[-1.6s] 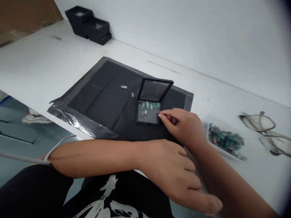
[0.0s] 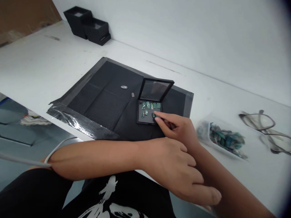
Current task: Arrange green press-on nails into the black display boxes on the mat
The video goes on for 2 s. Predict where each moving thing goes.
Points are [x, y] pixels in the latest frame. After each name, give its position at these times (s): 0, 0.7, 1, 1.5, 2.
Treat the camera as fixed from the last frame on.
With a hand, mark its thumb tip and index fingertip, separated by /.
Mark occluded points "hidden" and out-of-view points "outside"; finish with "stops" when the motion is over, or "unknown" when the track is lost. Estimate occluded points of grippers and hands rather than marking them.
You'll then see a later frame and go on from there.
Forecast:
marbled green press-on nail: hidden hidden [214, 128] [215, 142] [220, 148]
right hand: [158, 119]/[154, 114] [171, 118]/[162, 112] [229, 129]/[207, 123] [218, 138]/[209, 143] [226, 147]/[206, 143]

